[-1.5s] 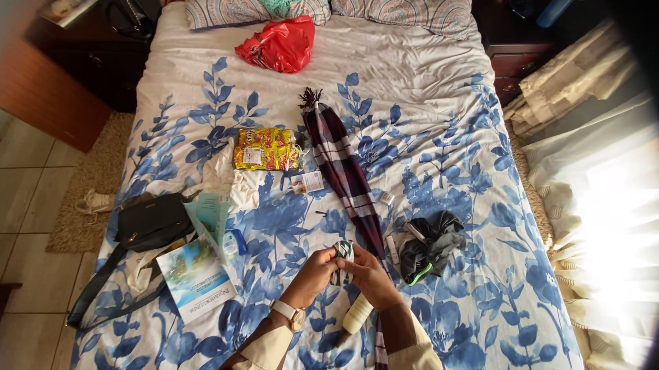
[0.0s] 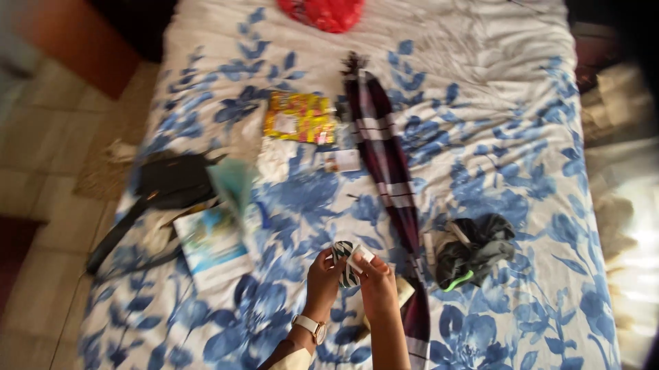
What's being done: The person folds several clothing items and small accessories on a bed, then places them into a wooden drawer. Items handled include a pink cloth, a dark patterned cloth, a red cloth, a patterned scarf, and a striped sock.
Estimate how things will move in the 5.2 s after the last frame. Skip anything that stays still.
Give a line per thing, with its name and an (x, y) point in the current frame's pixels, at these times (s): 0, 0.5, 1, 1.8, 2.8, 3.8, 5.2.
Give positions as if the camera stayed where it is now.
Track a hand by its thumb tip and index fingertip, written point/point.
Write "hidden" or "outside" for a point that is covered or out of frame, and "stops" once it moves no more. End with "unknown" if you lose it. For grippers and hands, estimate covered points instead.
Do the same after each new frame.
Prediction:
black and white striped sock: (347, 263) outside outside outside outside outside outside
left hand: (344, 257)/(341, 252) outside outside outside outside outside outside
right hand: (357, 256)/(358, 252) outside outside outside outside outside outside

